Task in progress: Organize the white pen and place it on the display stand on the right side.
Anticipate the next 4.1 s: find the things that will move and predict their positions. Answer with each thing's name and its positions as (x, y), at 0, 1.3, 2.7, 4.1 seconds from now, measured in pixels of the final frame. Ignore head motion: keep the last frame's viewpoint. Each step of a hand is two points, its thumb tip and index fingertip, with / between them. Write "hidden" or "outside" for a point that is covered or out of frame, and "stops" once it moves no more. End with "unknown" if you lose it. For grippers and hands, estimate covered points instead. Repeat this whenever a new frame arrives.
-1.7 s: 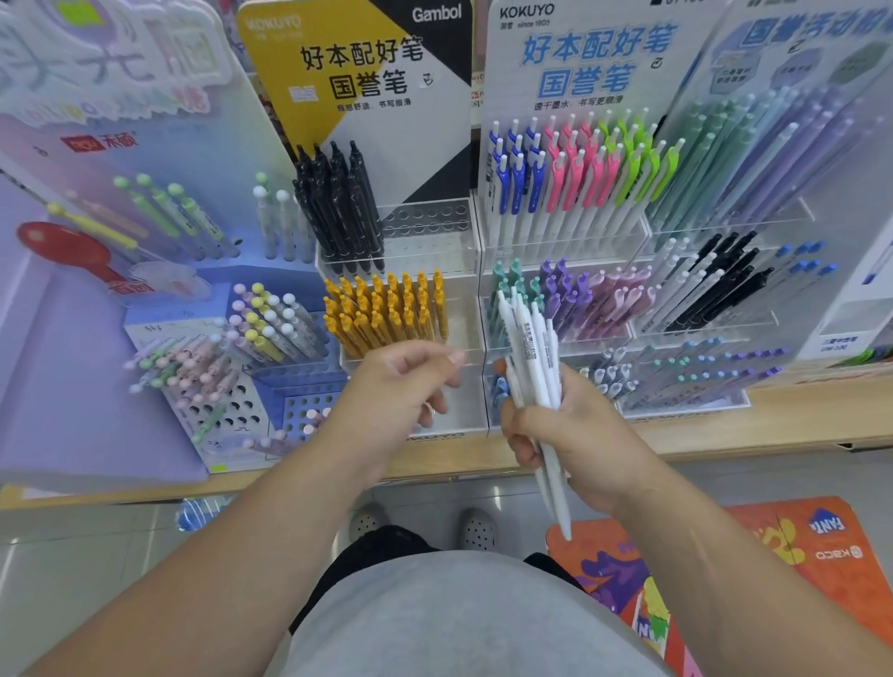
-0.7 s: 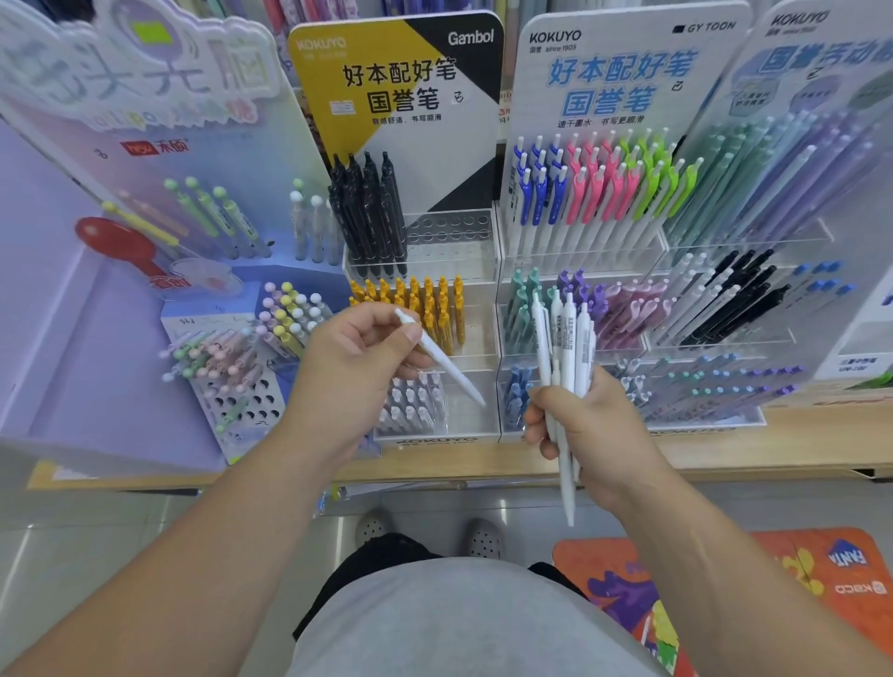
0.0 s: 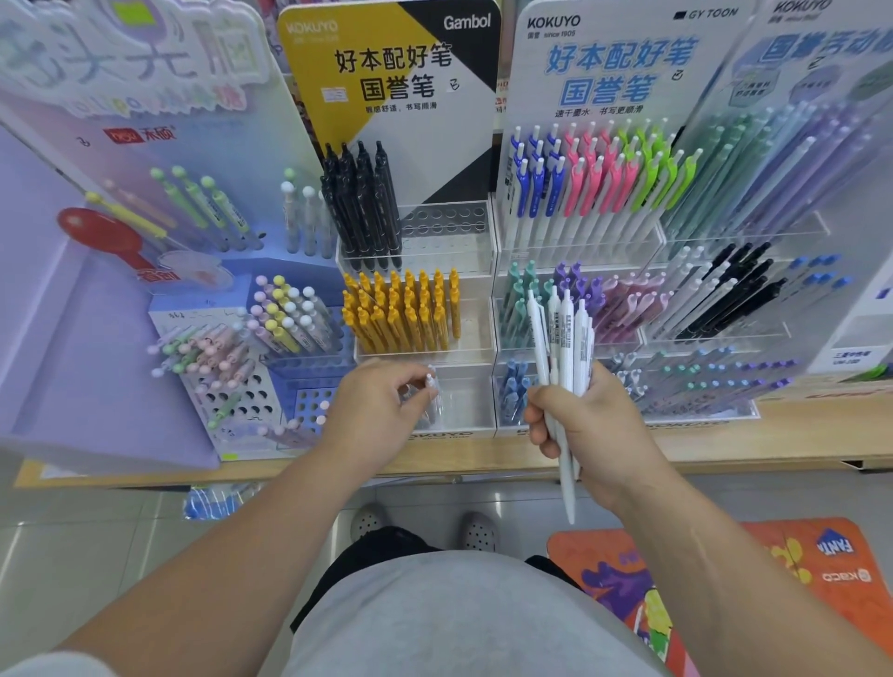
bunch of white pens: (564, 380) (538, 382) (583, 378) (581, 378)
white pen: (540, 352) (506, 358) (444, 375) hidden
left hand: (432, 385)/(436, 378) (492, 331)/(493, 349) (452, 358)/(457, 341) (450, 383)/(438, 358)
right hand: (532, 391)/(541, 383) (505, 405)/(508, 388) (547, 390)/(552, 369) (549, 394)/(552, 374)

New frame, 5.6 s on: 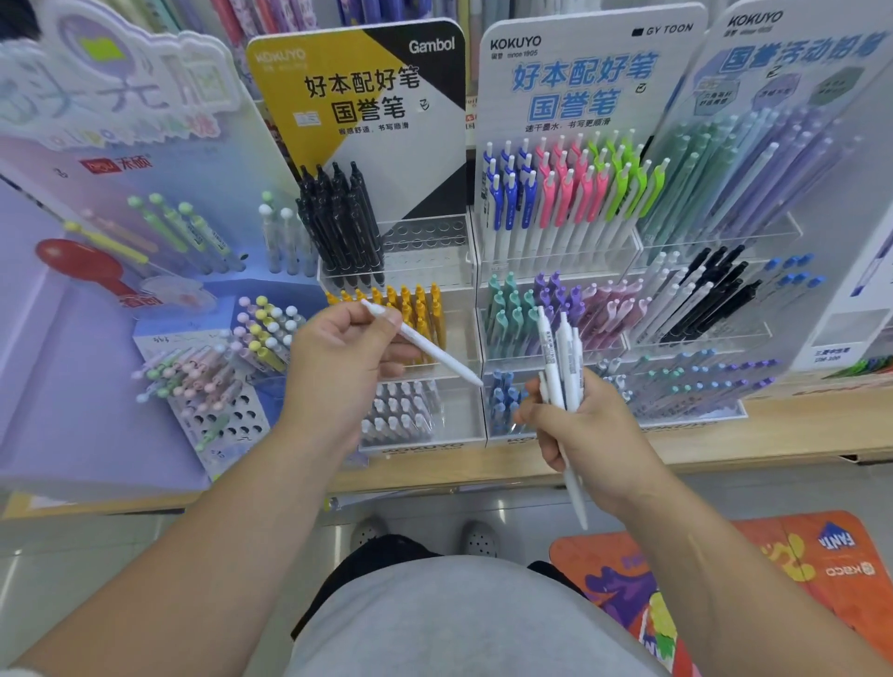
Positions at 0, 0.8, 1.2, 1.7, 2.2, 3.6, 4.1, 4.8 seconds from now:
bunch of white pens: (564, 394) (563, 399) (564, 398) (542, 401) (525, 403) (548, 406) stops
white pen: (424, 343) (429, 405) (434, 408) hidden hidden hidden hidden hidden
white pen: hidden hidden hidden (527, 379) (486, 375) (427, 410) (427, 403) hidden
left hand: (393, 316)/(398, 320) (431, 402)/(432, 384) (436, 403)/(429, 386) (489, 385)/(492, 392) (485, 350)/(500, 356) (436, 411)/(433, 399) (435, 403)/(431, 391) (423, 405)/(420, 395)
right hand: (522, 411)/(531, 392) (520, 415)/(530, 396) (524, 417)/(531, 397) (505, 427)/(508, 402) (482, 415)/(487, 400) (506, 402)/(520, 400) stops

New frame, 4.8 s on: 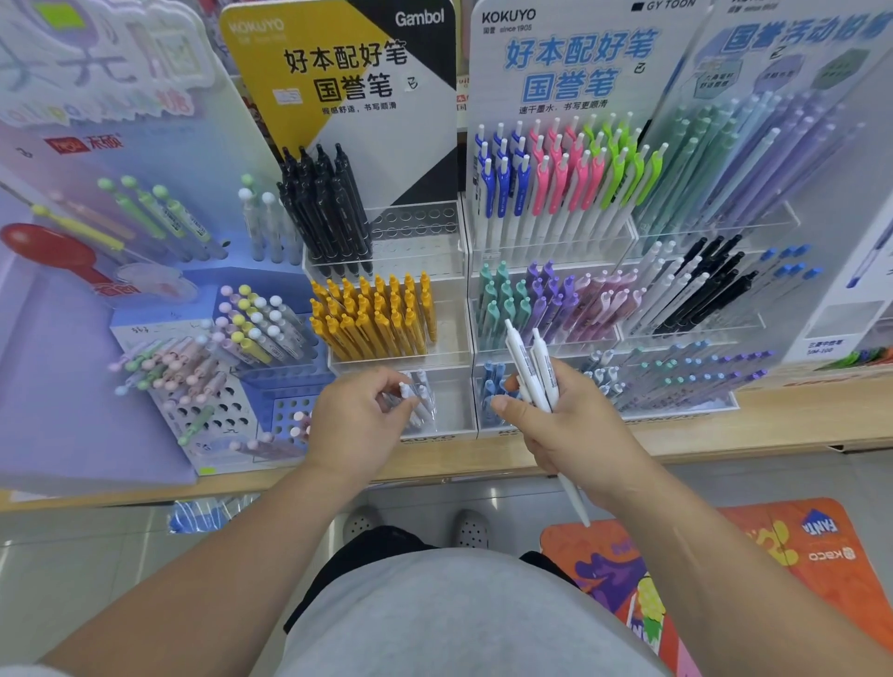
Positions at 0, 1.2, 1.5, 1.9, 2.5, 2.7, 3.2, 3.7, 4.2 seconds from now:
bunch of white pens: (539, 394) (527, 394) (504, 392) (537, 404) (521, 401) (556, 394) (585, 390) stops
white pen: hidden (516, 374) (481, 372) (464, 346) (465, 342) (449, 318) (436, 370) (429, 369) (432, 382)
left hand: (413, 397)/(410, 387) (463, 358)/(455, 359) (480, 339)/(487, 356) (432, 314)/(460, 301) (432, 293)/(447, 293) (425, 280)/(432, 270) (438, 359)/(443, 342) (430, 357)/(434, 348) (434, 375)/(436, 361)
right hand: (497, 396)/(512, 391) (492, 398)/(500, 394) (465, 400)/(466, 395) (498, 386)/(490, 401) (479, 405)/(492, 410) (512, 398)/(521, 391) (540, 379)/(544, 377) (539, 381)/(543, 377) (537, 385)/(543, 382)

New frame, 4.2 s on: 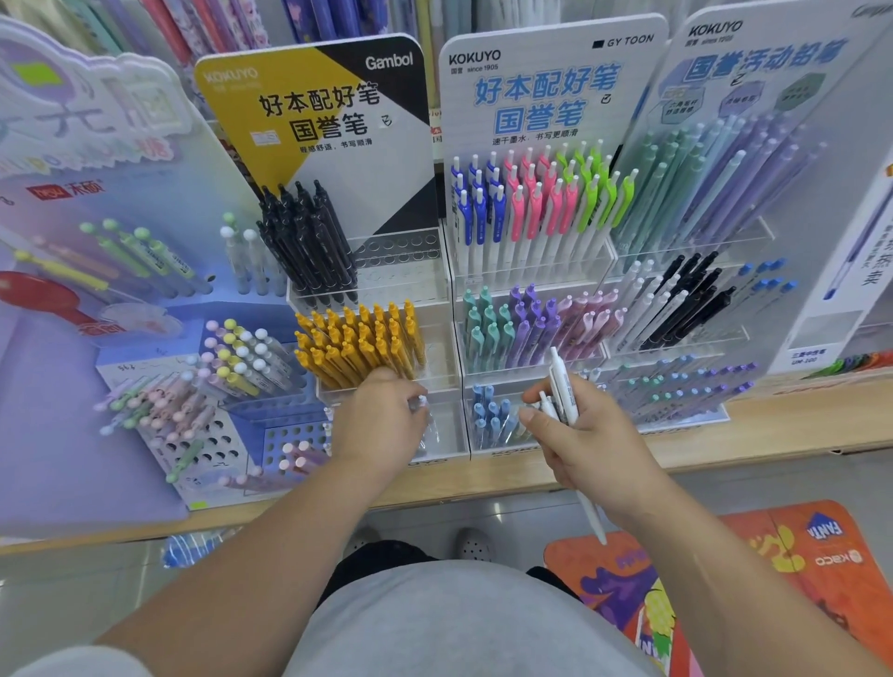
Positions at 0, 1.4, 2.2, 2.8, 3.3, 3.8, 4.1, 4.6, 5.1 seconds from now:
bunch of white pens: (568, 413) (518, 413) (540, 389) (540, 395) (538, 396) (543, 394) (500, 404) hidden hidden
white pen: hidden (468, 406) (414, 409) (418, 415) (424, 419) hidden hidden hidden hidden
white pen: hidden hidden hidden hidden hidden hidden hidden (472, 391) (430, 381)
white pen: hidden hidden hidden hidden hidden hidden hidden (508, 401) (546, 376)
left hand: (424, 399)/(425, 385) (430, 360)/(442, 355) (415, 399)/(417, 376) (420, 410)/(424, 390) (427, 416)/(425, 406) (438, 419)/(423, 410) (479, 395)/(480, 401) (454, 371)/(458, 368) (398, 362)/(401, 345)
right hand: (523, 409)/(529, 405) (496, 427)/(485, 423) (521, 391)/(506, 383) (519, 399)/(505, 393) (522, 401)/(505, 393) (532, 411)/(518, 409) (485, 415)/(470, 412) (493, 412)/(478, 418) (530, 378)/(512, 381)

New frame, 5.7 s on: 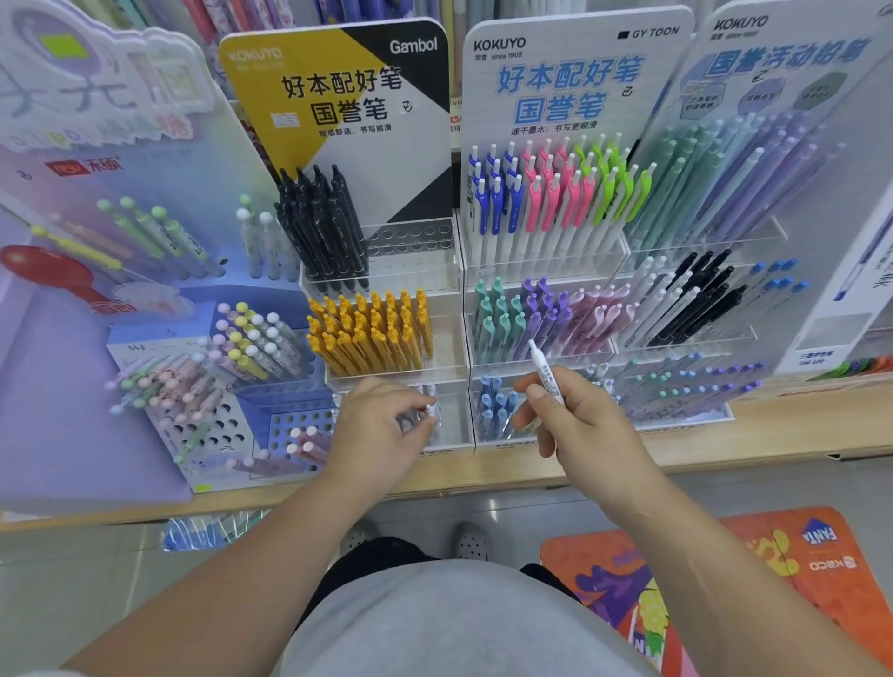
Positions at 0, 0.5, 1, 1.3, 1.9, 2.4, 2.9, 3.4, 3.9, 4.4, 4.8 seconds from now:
white pen: (550, 382) (542, 379) (495, 421) (496, 407) (443, 375) (438, 383) (438, 399) (443, 395) hidden hidden hidden
left hand: (433, 417)/(436, 399) (435, 438)/(434, 419) (484, 399)/(487, 400) (479, 389)/(484, 394) (443, 367)/(443, 353) (443, 373)/(440, 356) (445, 390)/(439, 392) (452, 384)/(446, 373) (423, 408)/(422, 383) (631, 507)/(659, 473) outside
right hand: (532, 385)/(515, 388) (540, 379)/(512, 396) (485, 425)/(476, 430) (484, 416)/(465, 412) (517, 408)/(510, 398) (518, 408)/(513, 400) (505, 415)/(513, 387) (512, 424)/(515, 395) (517, 451)/(528, 416) (653, 669)/(674, 654) outside

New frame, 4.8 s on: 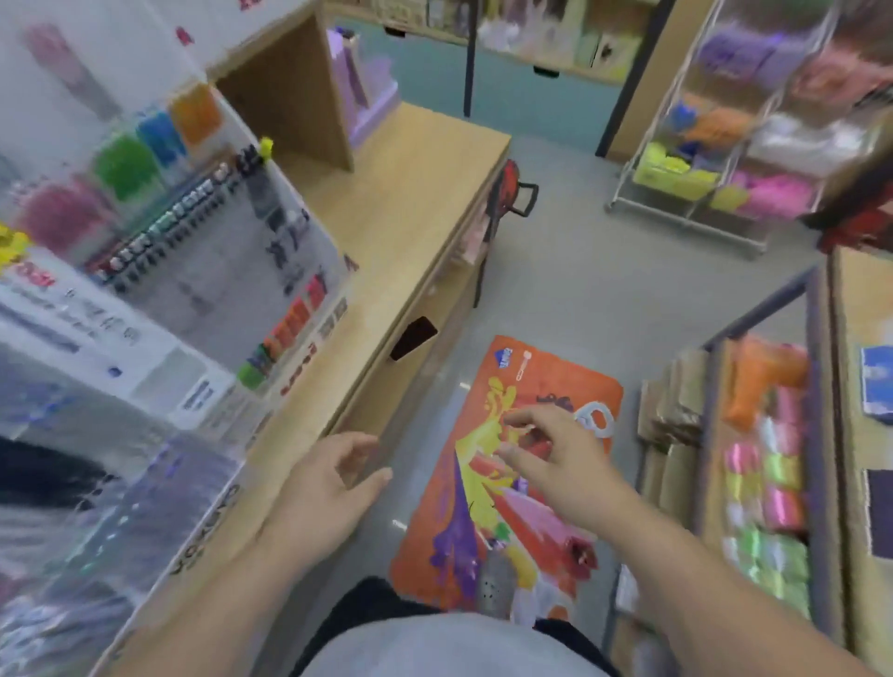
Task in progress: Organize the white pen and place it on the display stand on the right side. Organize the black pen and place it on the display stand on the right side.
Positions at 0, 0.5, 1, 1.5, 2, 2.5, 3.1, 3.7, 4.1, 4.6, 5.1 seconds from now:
bunch of black pens with red bands: hidden (314, 274) (314, 274) (314, 274) (317, 271) (322, 271) (342, 256) (359, 236) (378, 159) (344, 250) (256, 377)
black pen with red band: hidden hidden (311, 249) (311, 249) (311, 249) (312, 243) (328, 227) (336, 204) (342, 121) (327, 136) (276, 228)
left hand: (393, 471)/(380, 448) (498, 196)/(491, 187) (427, 117)/(414, 118) (365, 195)/(333, 212) (341, 238)/(304, 255) (341, 243)/(309, 254) (350, 225)/(338, 230) (362, 203)/(356, 201) (374, 102)/(365, 96) (325, 180)/(321, 176) (219, 322)/(223, 310)
right hand: (497, 448)/(501, 428) (563, 216)/(564, 205) (475, 104)/(471, 103) (380, 151)/(375, 156) (341, 211)/(335, 221) (341, 214)/(331, 226) (342, 213)/(331, 219) (344, 193)/(347, 197) (345, 101)/(356, 101) (325, 109)/(302, 93) (266, 200)/(266, 196)

